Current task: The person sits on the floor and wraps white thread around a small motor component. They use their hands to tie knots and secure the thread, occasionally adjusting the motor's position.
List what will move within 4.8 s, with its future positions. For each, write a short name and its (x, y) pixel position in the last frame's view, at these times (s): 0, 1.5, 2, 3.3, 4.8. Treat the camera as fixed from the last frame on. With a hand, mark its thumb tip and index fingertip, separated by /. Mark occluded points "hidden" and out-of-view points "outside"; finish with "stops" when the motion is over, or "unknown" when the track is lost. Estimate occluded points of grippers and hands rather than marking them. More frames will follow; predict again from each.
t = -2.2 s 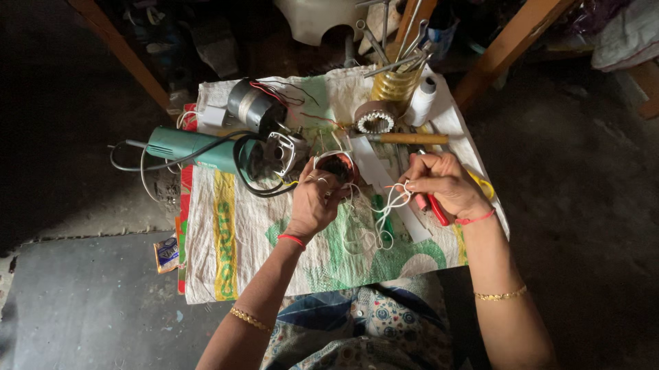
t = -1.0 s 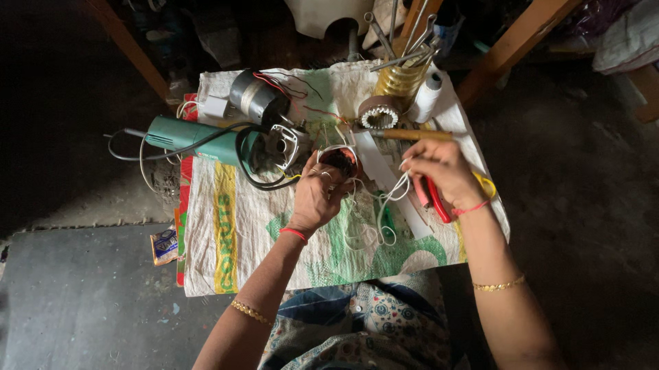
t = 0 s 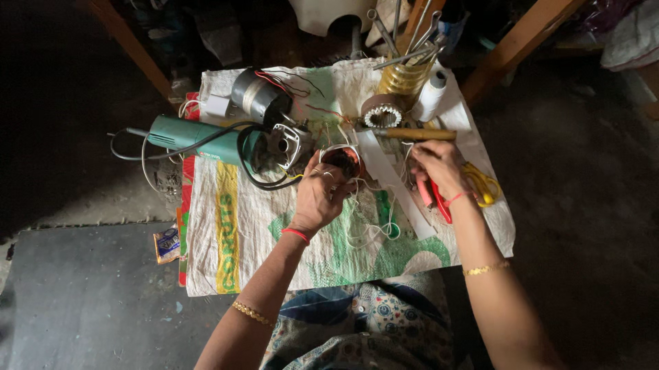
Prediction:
white thread: (391, 200) (410, 208) (390, 206) (398, 200) (409, 182)
right hand: (415, 152)/(412, 151) (423, 186)/(425, 194) (417, 166)/(420, 159) (418, 170)/(417, 175) (454, 141)/(442, 136)

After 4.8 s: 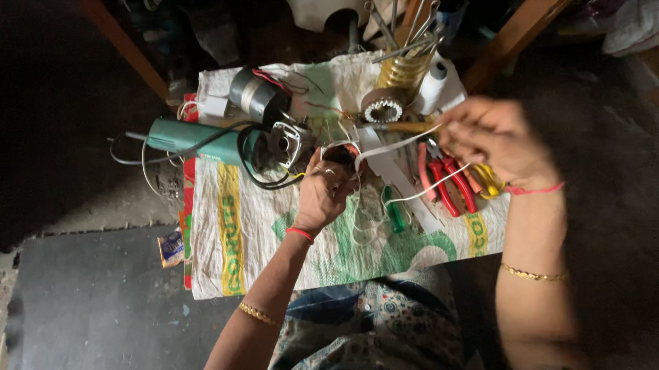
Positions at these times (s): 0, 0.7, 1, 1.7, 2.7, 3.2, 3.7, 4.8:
white thread: (412, 175) (381, 201) (388, 198) (434, 162) (387, 189) (402, 180) (419, 197) (395, 216)
right hand: (455, 131)/(443, 127) (402, 182)/(408, 181) (402, 177)/(406, 180) (552, 127)/(546, 133) (417, 187)/(414, 181) (417, 168)/(421, 170) (457, 147)/(461, 144) (463, 104)/(467, 106)

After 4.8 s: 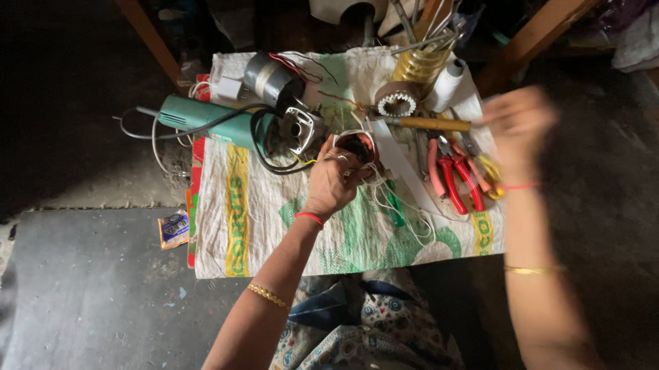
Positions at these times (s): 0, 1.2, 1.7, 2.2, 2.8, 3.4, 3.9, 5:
white thread: (407, 211) (441, 185) (508, 171) (460, 199) (456, 205) (416, 211) (418, 215) (473, 164)
right hand: (485, 102)/(488, 105) (495, 201)/(498, 196) (583, 174)/(590, 169) (572, 172)/(579, 172) (545, 137)/(545, 131) (425, 159)/(430, 137) (425, 227)/(431, 224) (572, 118)/(584, 116)

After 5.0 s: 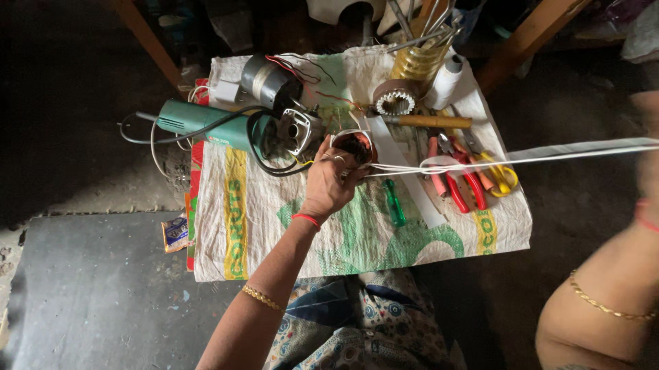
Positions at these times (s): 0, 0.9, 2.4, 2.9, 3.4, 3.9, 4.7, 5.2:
white thread: (468, 164) (426, 128) (485, 152) (476, 169) (430, 136) (415, 157) (422, 154) (410, 150)
right hand: (568, 117)/(580, 114) outside (591, 104)/(582, 106) (563, 52)/(561, 50) (386, 170)/(377, 158) (393, 171)/(389, 168) (381, 172)/(386, 170) (394, 154)/(393, 158)

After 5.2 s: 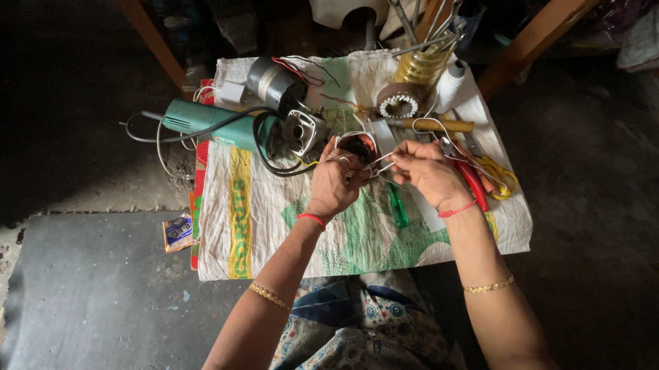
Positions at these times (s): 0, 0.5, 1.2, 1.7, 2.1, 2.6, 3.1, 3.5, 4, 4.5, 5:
white thread: (412, 152) (406, 152) (414, 161) (447, 165) (421, 157) (432, 162) (430, 168) (401, 197) (384, 212) (456, 171) (479, 162)
right hand: (396, 156)/(394, 160) (410, 147)/(409, 155) (489, 131)/(465, 138) (528, 154)/(512, 148) (460, 129)/(455, 123) (379, 187)/(386, 180) (393, 184)/(394, 186) (349, 219)/(355, 201) (322, 275)/(329, 235) (543, 188)/(530, 154) (616, 176)/(539, 161)

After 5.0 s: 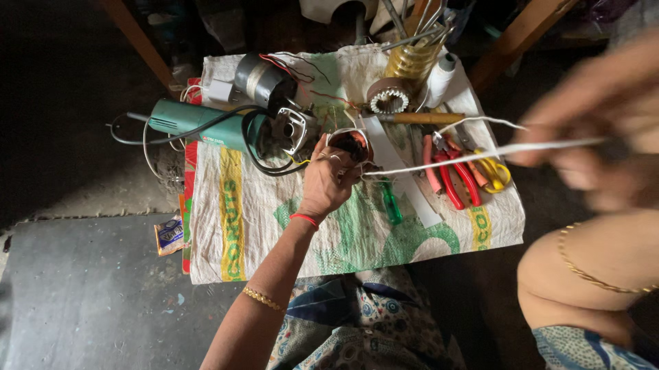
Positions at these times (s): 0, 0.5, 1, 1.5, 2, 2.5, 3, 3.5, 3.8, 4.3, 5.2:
white thread: (474, 155) (319, 205) (341, 200) (377, 175) (384, 172) (374, 174) (449, 171) (457, 177) (441, 172) (447, 164) (455, 181)
right hand: (610, 166)/(533, 153) (279, 166)/(258, 131) (373, 189)/(378, 180) (444, 189)/(446, 183) (493, 172)/(501, 163) (384, 180)/(388, 180) (526, 173)/(527, 173) (395, 175)/(396, 163) (384, 171)/(385, 170) (483, 149)/(490, 152) (447, 163)/(469, 135)

